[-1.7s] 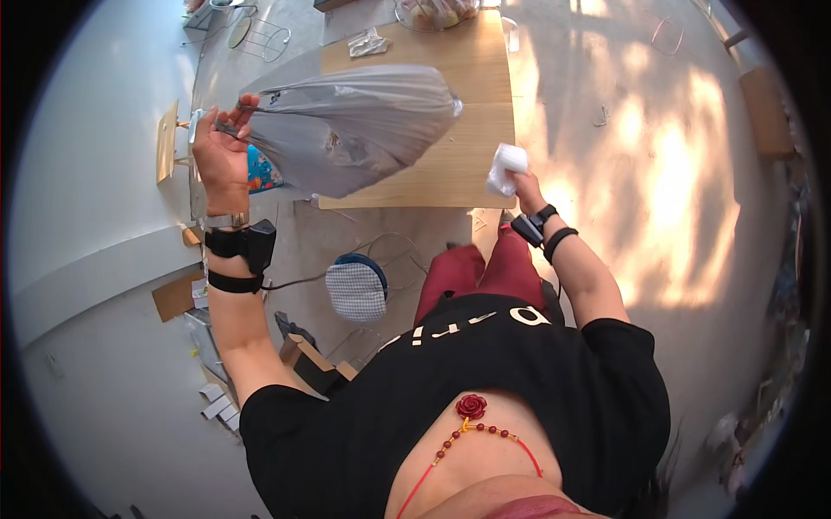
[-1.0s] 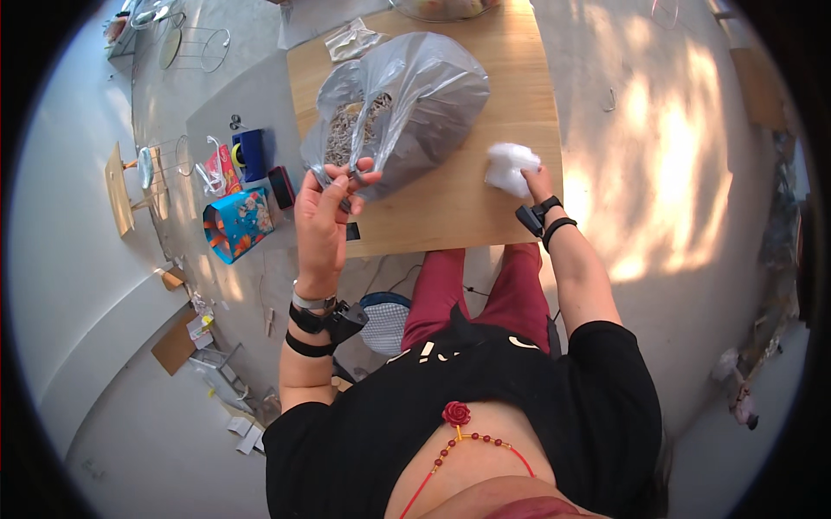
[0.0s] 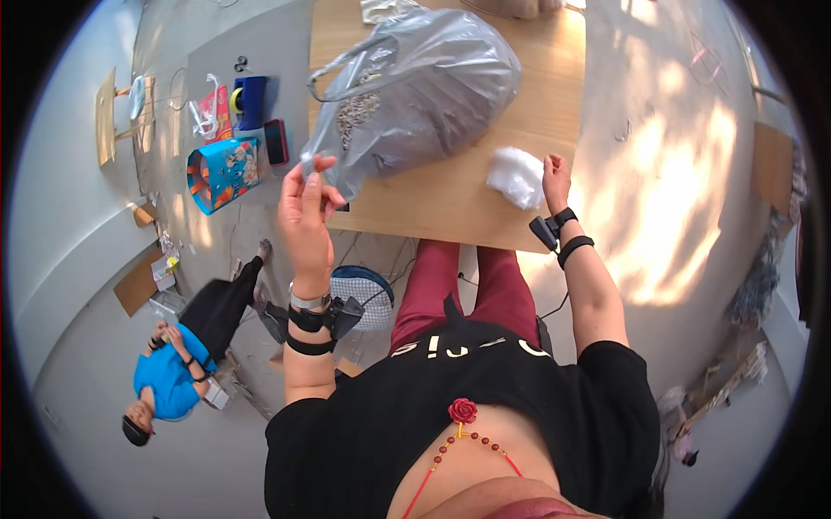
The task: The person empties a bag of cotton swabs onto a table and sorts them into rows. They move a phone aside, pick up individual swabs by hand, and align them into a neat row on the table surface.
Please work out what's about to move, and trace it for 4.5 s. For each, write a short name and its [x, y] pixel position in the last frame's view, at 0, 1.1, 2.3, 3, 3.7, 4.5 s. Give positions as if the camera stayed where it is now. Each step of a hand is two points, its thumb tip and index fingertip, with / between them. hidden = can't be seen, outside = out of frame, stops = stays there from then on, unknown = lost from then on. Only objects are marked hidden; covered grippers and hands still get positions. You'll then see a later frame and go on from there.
large gray plastic bag: [418, 93] [401, 107] stops
stack of small clear bags: [515, 176] [530, 175] [544, 181] [544, 181] [540, 180] [532, 178]
stack of small clear bags: hidden hidden [523, 159] [516, 159] [517, 158] [495, 157]
left hand: [315, 179]/[316, 160] [520, 176]/[505, 151] [530, 187]/[498, 150] [516, 170]/[491, 149] [521, 174]/[494, 152] [490, 167]/[479, 158]
right hand: [547, 158]/[551, 157] [529, 185]/[546, 186] [510, 193]/[522, 176] [515, 182]/[523, 174] [526, 182]/[556, 185] [520, 183]/[543, 178]

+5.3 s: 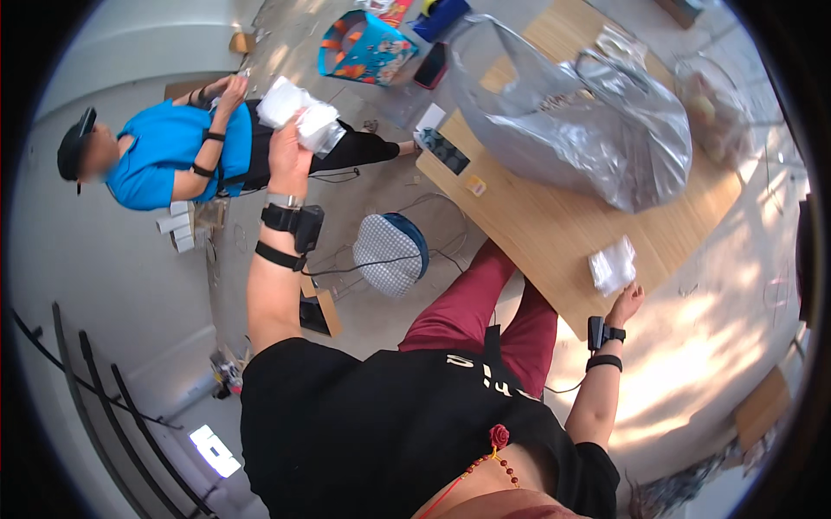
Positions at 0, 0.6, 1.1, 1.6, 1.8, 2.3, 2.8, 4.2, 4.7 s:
large gray plastic bag: [584, 127] [584, 127] [584, 127] [584, 127] [584, 127] [592, 147] [581, 128] [581, 129] [574, 89]
stack of small clear bags: [300, 114] [236, 143] [256, 137] [251, 86] [251, 86] [251, 86] hidden hidden hidden
heap of cotton swabs: hidden hidden hidden hidden hidden [608, 127] [608, 127] [582, 124] [573, 75]
left hand: [300, 114]/[301, 103] [264, 135]/[266, 130] [252, 142]/[257, 134] [267, 143]/[267, 148] [472, 143]/[467, 121] [569, 250]/[569, 242] [546, 125]/[533, 97] [561, 116]/[532, 92] [556, 62]/[530, 55]
right hand: [632, 280]/[637, 282] [636, 259]/[639, 259] [646, 244]/[650, 242] [633, 192]/[651, 182] [590, 123]/[616, 96] [714, 203]/[700, 186] [651, 178]/[665, 146] [613, 152]/[618, 149] [595, 102]/[609, 107]

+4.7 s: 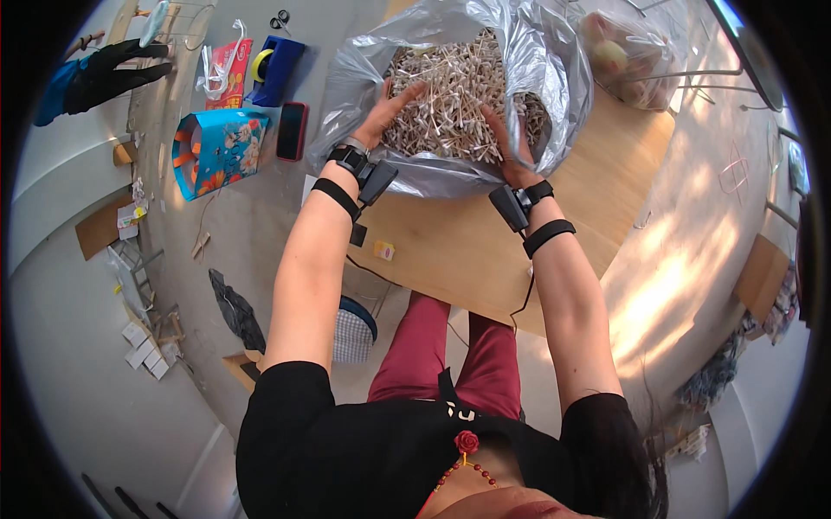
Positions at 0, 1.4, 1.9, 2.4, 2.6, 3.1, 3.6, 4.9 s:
large gray plastic bag: [457, 101] [455, 124] [455, 124] [455, 124] [455, 124] [455, 124] [455, 124] [488, 66]
heap of cotton swabs: [448, 104] [484, 79] [497, 94] [528, 147] [527, 175] [511, 205] [492, 192] [490, 177]
left hand: [425, 88]/[395, 80] [412, 116]/[420, 93] [418, 119]/[375, 61] [417, 148]/[390, 60] [433, 224]/[389, 141] [487, 236]/[440, 175] [457, 204]/[431, 159] outside
right hand: [487, 112]/[504, 103] [494, 125]/[526, 91] [516, 151]/[553, 94] [590, 204]/[609, 121] [565, 271]/[596, 180] [522, 250]/[534, 223] [525, 236]/[544, 211] [602, 37]/[598, 30]

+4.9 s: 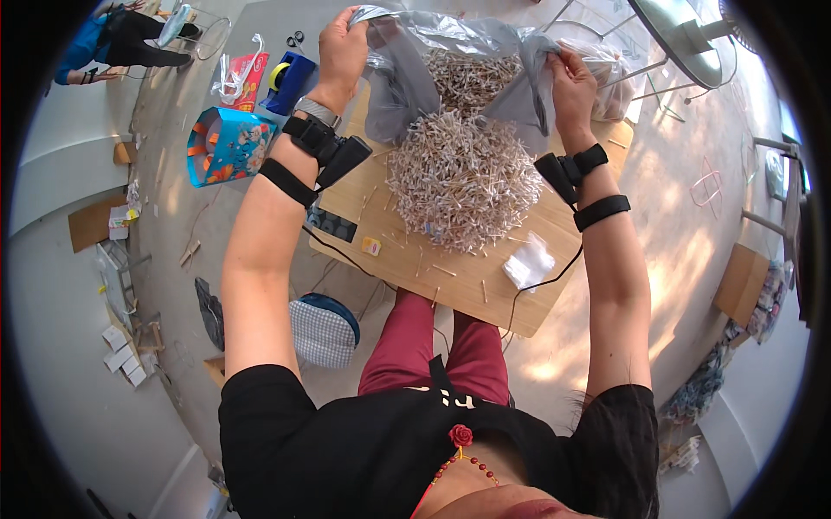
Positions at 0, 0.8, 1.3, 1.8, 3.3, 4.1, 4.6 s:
large gray plastic bag: [461, 75] [494, 73] [596, 179] [387, 128] [139, 130] [74, 192] [74, 192]
left hand: [364, 20]/[371, 12] outside unknown
right hand: [550, 54]/[549, 49] outside unknown

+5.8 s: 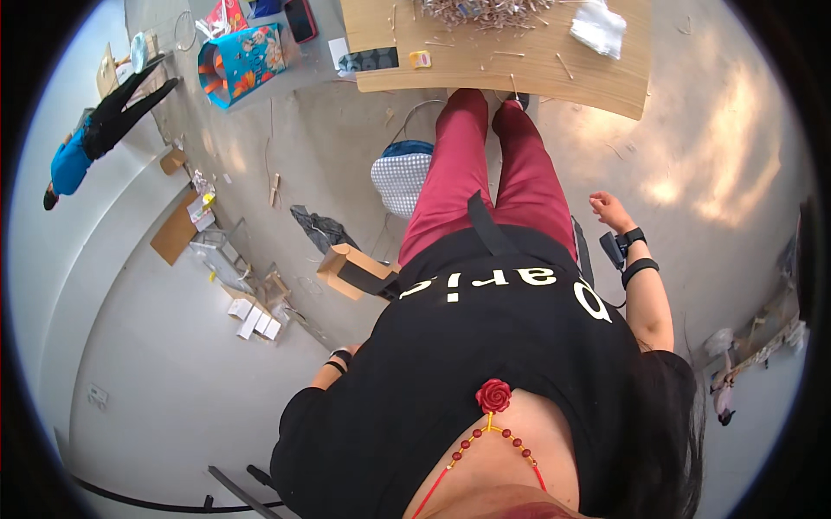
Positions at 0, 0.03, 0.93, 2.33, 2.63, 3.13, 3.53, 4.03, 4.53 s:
stool with checkered cushion: [404, 178] [404, 178] [418, 180] [429, 186] hidden hidden hidden hidden hidden
left hand: [367, 345]/[370, 338] [364, 351]/[366, 345] [382, 150]/[386, 137] [405, 148]/[407, 143] [398, 143]/[405, 135] [401, 132]/[408, 123] [388, 126]/[391, 116] [366, 103]/[369, 99] [371, 112]/[372, 107]
right hand: [589, 200]/[588, 198] [589, 198]/[589, 196] [521, 165]/[527, 158] [543, 165]/[546, 162] [532, 158]/[534, 155] [531, 137]/[538, 136] [547, 144]/[550, 141] [519, 157]/[526, 151] [515, 147]/[519, 141]

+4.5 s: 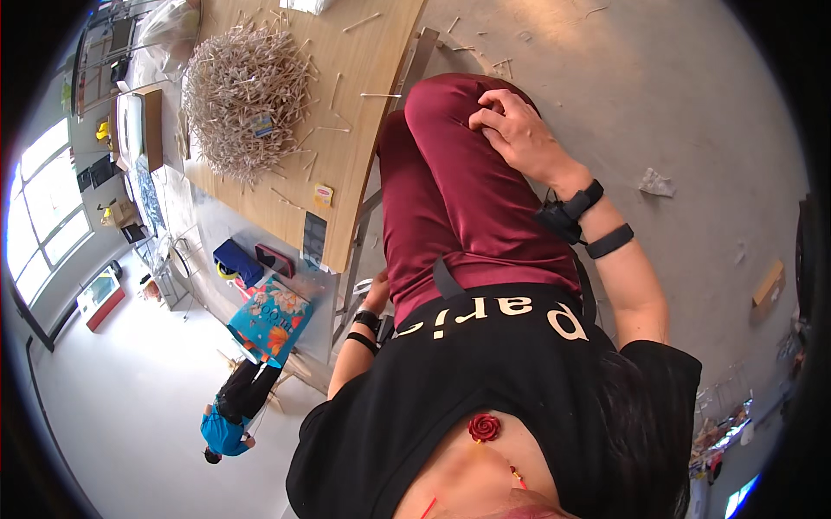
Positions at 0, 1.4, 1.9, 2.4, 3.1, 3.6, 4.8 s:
left hand: [399, 274]/[402, 267] [400, 268]/[404, 262] [395, 261]/[399, 254] [409, 272]/[411, 262] [454, 295]/[455, 281] [466, 330]/[476, 322] [438, 339]/[448, 334]
right hand: [491, 131]/[477, 120] [498, 81]/[499, 70] [557, 96]/[562, 95] [521, 128]/[509, 112] [514, 139]/[504, 124] [598, 218]/[600, 213] [580, 250]/[586, 248]

